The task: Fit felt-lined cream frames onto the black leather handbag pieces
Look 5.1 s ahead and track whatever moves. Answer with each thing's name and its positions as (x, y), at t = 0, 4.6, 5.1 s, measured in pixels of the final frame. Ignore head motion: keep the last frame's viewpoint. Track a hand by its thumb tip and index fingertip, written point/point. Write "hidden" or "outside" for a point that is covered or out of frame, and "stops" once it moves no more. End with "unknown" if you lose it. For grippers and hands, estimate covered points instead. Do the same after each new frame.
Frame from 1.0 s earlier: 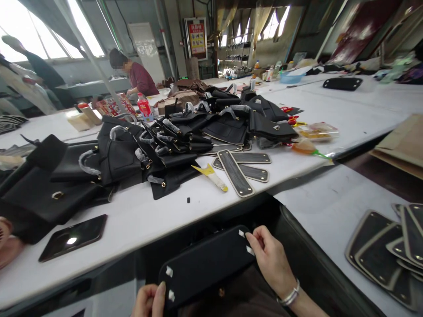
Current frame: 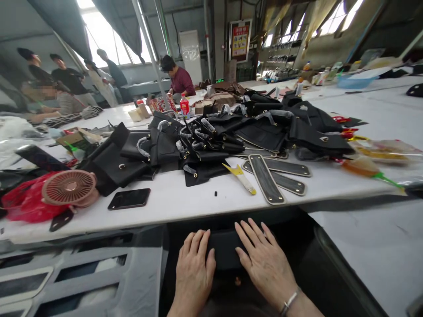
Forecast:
black leather handbag: (228, 269) (138, 287) (129, 307)
black studded base panel: (226, 248) outside outside
right hand: (239, 248)/(234, 225) (108, 283)/(117, 261) outside/(113, 301)

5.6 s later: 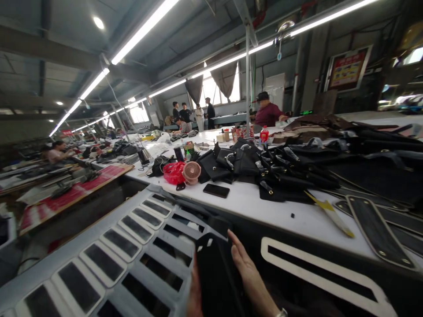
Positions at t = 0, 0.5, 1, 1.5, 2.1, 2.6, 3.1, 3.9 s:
black leather handbag: (218, 277) (233, 286) (244, 288) (248, 297) (253, 306) (257, 295) (264, 295) (275, 313)
black studded base panel: (215, 277) (233, 284) (249, 288) (255, 296) (258, 303) (266, 294) (273, 295) (292, 313)
left hand: (203, 269)/(207, 252) (215, 266)/(212, 250) (231, 265)/(226, 251) (237, 271)/(235, 255) (253, 310)/(237, 281) (233, 237)/(252, 238) (247, 242)/(267, 246) (269, 256)/(286, 263)
right hand: (236, 246)/(229, 233) (242, 269)/(240, 246) (252, 255)/(246, 248) (257, 260)/(251, 260) (270, 307)/(263, 291) (279, 296)/(270, 276) (274, 259)/(268, 257) (310, 315)/(293, 316)

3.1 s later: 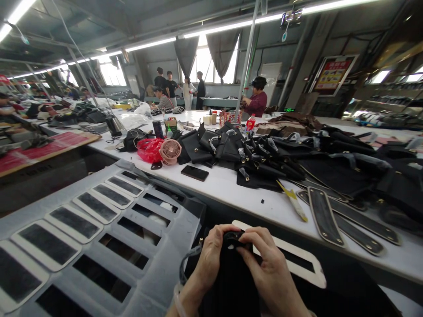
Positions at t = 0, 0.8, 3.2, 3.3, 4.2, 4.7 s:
black leather handbag: (228, 280) (236, 298) (239, 312) (235, 307) (226, 303) (230, 297)
black studded base panel: (237, 280) (255, 302) hidden outside (242, 295) (244, 294)
left hand: (218, 229)/(237, 232) (239, 243)/(254, 248) (252, 247)/(258, 242) (250, 242)/(256, 236) (224, 231)/(248, 232) (248, 268)/(244, 232)
right hand: (243, 245)/(238, 243) (272, 306)/(254, 304) unknown

